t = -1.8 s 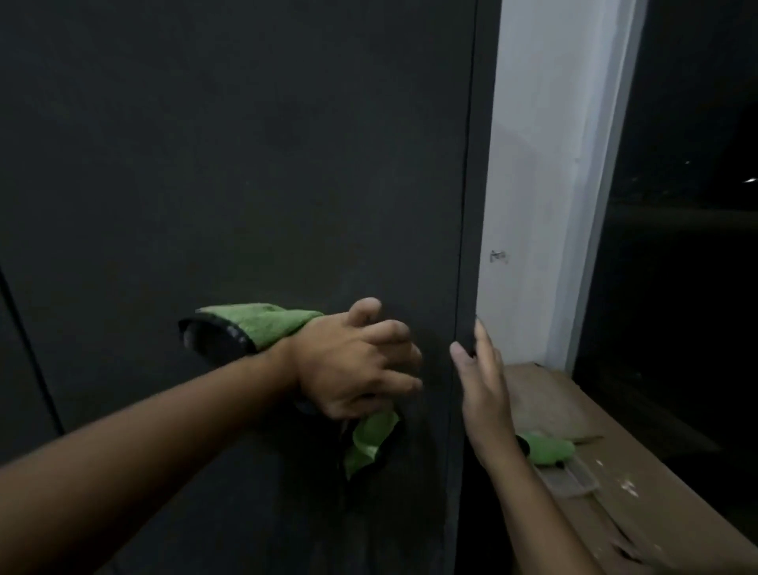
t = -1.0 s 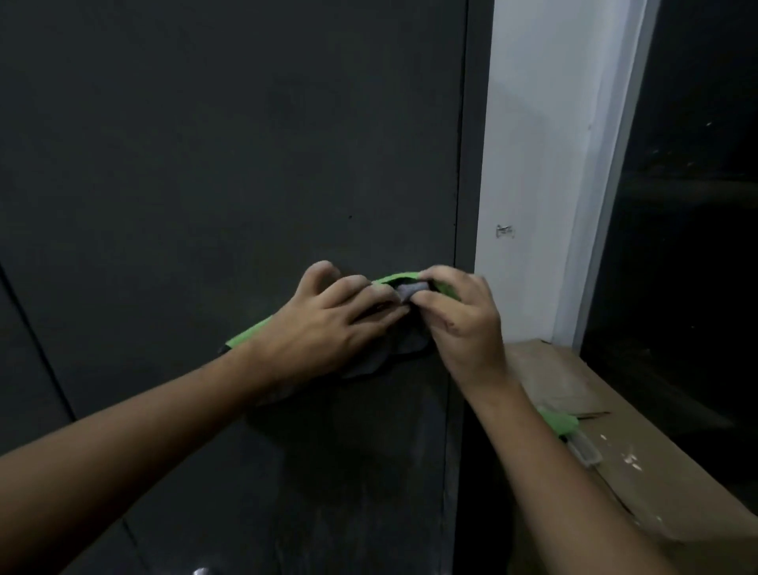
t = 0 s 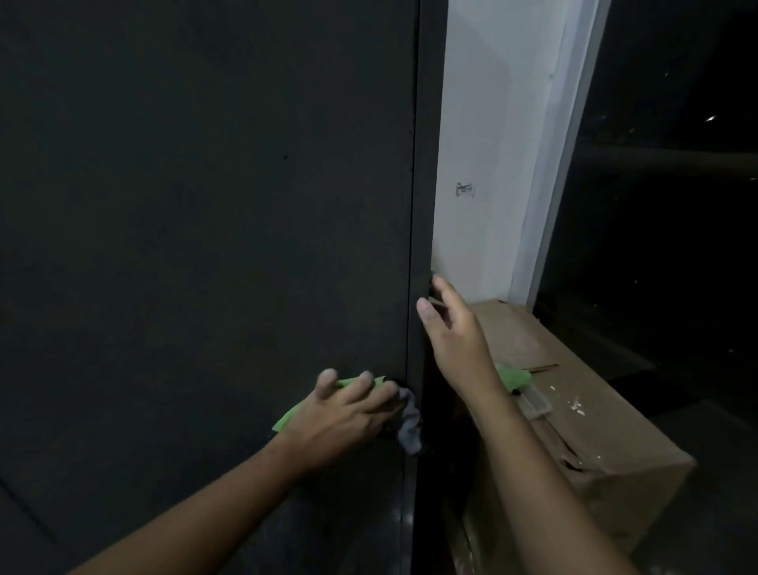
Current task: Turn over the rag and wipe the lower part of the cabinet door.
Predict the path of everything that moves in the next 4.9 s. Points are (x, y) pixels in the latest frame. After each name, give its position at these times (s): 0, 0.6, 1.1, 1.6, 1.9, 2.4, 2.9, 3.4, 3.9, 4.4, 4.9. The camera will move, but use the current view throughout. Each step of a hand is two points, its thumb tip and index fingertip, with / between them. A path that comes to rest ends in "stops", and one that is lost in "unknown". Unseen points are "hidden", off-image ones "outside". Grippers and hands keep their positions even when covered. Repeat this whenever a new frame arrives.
green and gray rag: (361, 409) (395, 375) (368, 463) (408, 458) (378, 479) (280, 465) (190, 449) (80, 472) outside outside outside
left hand: (374, 417)/(397, 394) (386, 368)/(407, 345) (358, 470)/(386, 447) (393, 471)/(410, 454) (352, 509)/(382, 468) (247, 482)/(266, 448) outside/(10, 463) outside outside outside outside
right hand: (420, 299)/(427, 271) (428, 326)/(423, 312) (417, 372)/(418, 358) (417, 414)/(416, 377) (377, 525)/(401, 465) (289, 469)/(308, 428) (225, 401)/(217, 381) (53, 475)/(17, 439) outside outside outside

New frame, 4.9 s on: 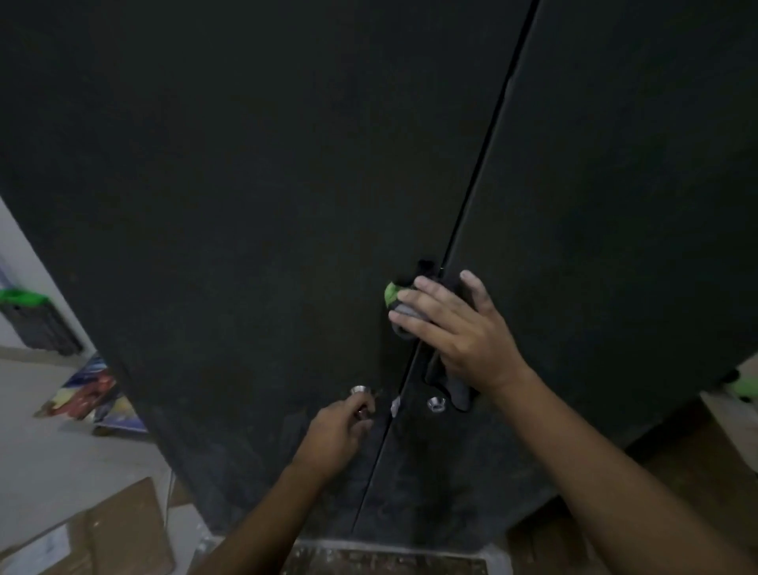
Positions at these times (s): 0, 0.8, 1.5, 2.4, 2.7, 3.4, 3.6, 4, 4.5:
green and gray rag: (432, 332) (402, 433) (401, 452) (532, 418) (464, 445) (538, 401) (508, 436) (569, 404) (604, 362)
left hand: (369, 427)/(371, 414) (370, 433)/(372, 426) (366, 433)/(370, 431) (474, 373)/(514, 351) (508, 380)/(533, 346) (509, 361)/(525, 333) stops
right hand: (433, 310)/(399, 302) (397, 425)/(385, 411) (405, 427)/(389, 410) (531, 403)/(533, 380) (467, 418)/(451, 398) (549, 371)/(550, 353) (512, 411)/(497, 396) (590, 378)/(607, 357) (627, 330)/(648, 302)

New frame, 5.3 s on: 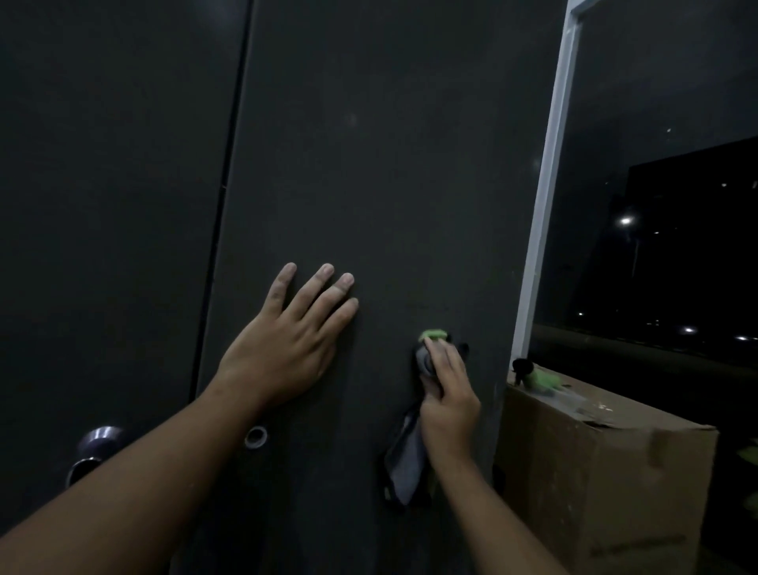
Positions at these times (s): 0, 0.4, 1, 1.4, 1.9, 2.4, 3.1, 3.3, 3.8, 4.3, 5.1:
green and gray rag: (420, 417) (384, 545) (397, 472) (462, 438) (473, 449) (452, 435) (295, 473) (320, 436) (195, 553) outside outside
left hand: (334, 333)/(346, 292) (336, 338)/(345, 293) (341, 342)/(351, 295) (362, 363)/(368, 318) (373, 407)/(383, 362) (345, 425)/(380, 392) (119, 506)/(160, 451) (98, 493)/(158, 452) (96, 496)/(137, 490) (86, 509)/(131, 498) (83, 533)/(132, 503)
right hand: (429, 379)/(433, 337) (379, 510)/(368, 487) (401, 432)/(390, 398) (484, 395)/(500, 374) (481, 404)/(501, 383) (458, 385)/(478, 361) (293, 420)/(269, 397) (309, 387)/(296, 353) (221, 491)/(202, 436) (224, 504)/(222, 464) (266, 514)/(274, 471)

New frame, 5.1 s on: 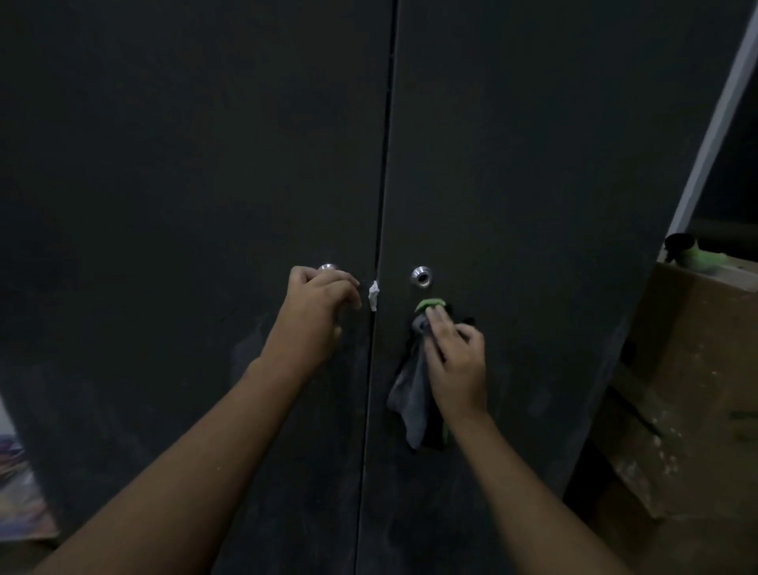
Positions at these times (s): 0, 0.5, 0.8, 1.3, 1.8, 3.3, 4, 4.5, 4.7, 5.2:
green and gray rag: (422, 373) (366, 389) (343, 360) (350, 388) (308, 394) (210, 303) (106, 335) (190, 333) (186, 355) (46, 329)
left hand: (327, 328)/(353, 311) (316, 302)/(348, 271) (270, 313)/(287, 279) (262, 372)/(284, 347) (311, 410)/(302, 388) (208, 279)/(209, 249) (83, 306)/(86, 278) (245, 307)/(235, 297) (241, 346)/(242, 332) (33, 294)/(26, 272)
right hand: (431, 336)/(436, 307) (357, 350)/(340, 331) (353, 310)/(346, 282) (351, 348)/(345, 323) (314, 399)/(320, 359) (319, 295)/(312, 304) (322, 296)/(306, 313) (322, 293)/(308, 317) (323, 291)/(314, 316) (324, 293)/(316, 318)

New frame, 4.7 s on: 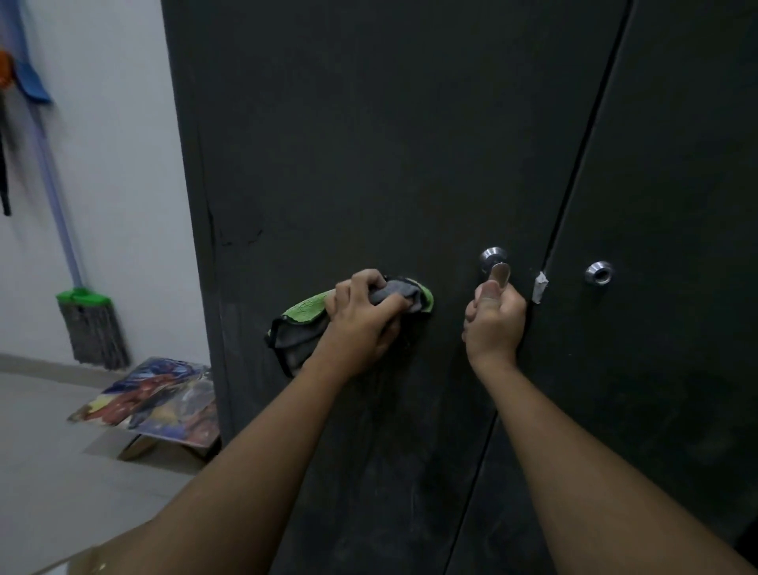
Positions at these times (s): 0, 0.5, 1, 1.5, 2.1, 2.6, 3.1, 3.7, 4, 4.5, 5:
green and gray rag: (349, 318) (250, 277) (342, 347) (341, 357) (355, 399) (230, 350) (227, 331) (249, 390) (255, 385) (356, 391) (295, 377)
left hand: (397, 318)/(399, 305) (246, 246)/(242, 228) (355, 343)/(356, 329) (341, 337)/(336, 321) (363, 398)/(368, 378) (235, 349)/(216, 332) (234, 320)/(219, 294) (258, 393)/(242, 362) (249, 378)/(240, 346) (358, 404)/(362, 373) (310, 361)/(289, 335)
right hand: (493, 275)/(475, 300) (493, 277)/(476, 302) (494, 275)/(478, 302) (450, 374)/(472, 341) (388, 334)/(373, 282) (377, 344)/(366, 289) (329, 342)/(318, 292) (321, 350)/(306, 295) (324, 350)/(304, 297) (384, 356)/(362, 313) (406, 383)/(386, 342)

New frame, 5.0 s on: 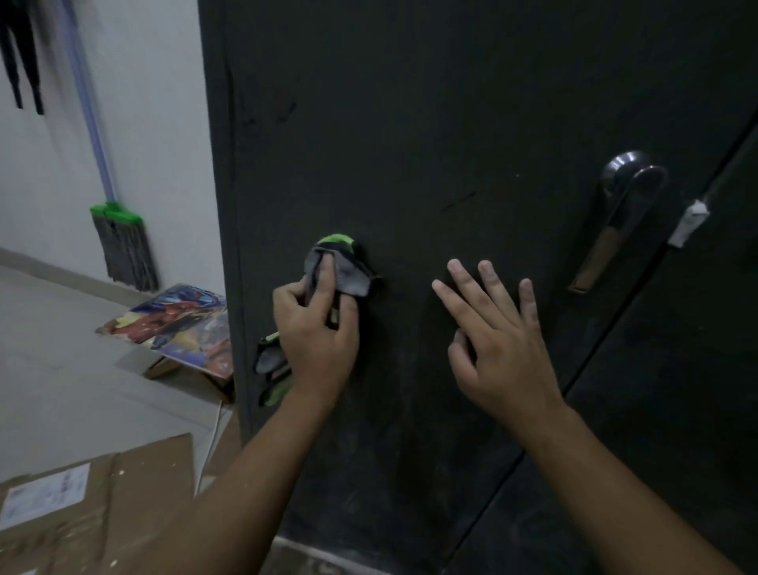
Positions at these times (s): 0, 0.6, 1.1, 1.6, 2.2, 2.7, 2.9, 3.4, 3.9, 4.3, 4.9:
green and gray rag: (320, 308) (499, 353) (566, 378) (642, 360) (607, 367) (574, 384) (649, 408) outside outside outside outside
left hand: (341, 292)/(318, 256) (492, 354)/(504, 330) (529, 375)/(562, 323) (561, 384)/(599, 328) (536, 384)/(557, 330) (506, 365)/(527, 307) (581, 396)/(628, 346) (713, 355)/(742, 323) outside outside outside
right hand: (460, 334)/(440, 280) (476, 415)/(510, 339) (567, 372)/(575, 339) (612, 370)/(645, 327) (580, 370)/(604, 335) (580, 376)/(575, 345) (654, 394)/(668, 368) (747, 365)/outside outside outside outside

